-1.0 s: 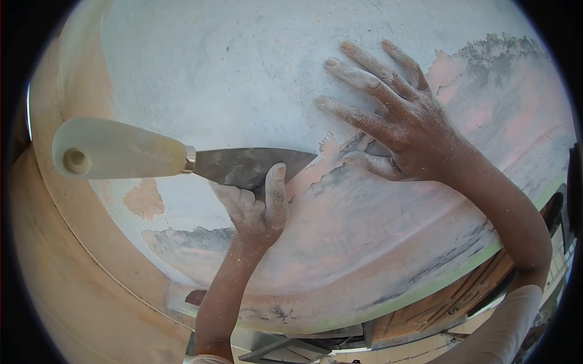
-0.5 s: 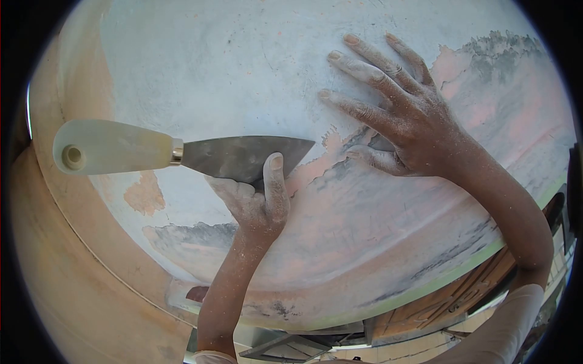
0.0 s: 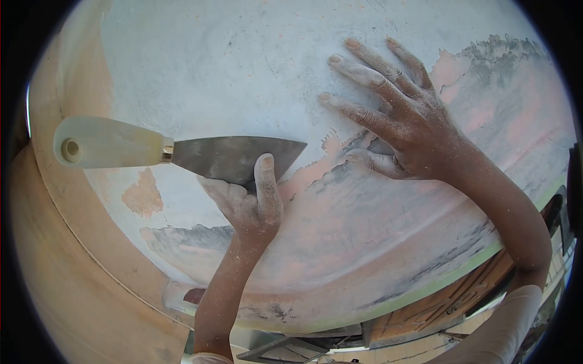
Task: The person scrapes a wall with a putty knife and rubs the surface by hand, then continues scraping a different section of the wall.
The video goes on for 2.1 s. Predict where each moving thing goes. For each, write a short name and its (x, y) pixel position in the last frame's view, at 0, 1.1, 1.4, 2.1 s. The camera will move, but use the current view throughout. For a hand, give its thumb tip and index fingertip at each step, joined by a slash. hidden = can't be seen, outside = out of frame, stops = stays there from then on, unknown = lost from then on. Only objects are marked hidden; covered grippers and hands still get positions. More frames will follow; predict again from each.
putty knife with translucent handle: (169, 150) (197, 136) (168, 126) (181, 138)
left hand: (270, 162)/(254, 146) (282, 157)/(267, 138) (258, 153)/(246, 127) (286, 166)/(252, 142)

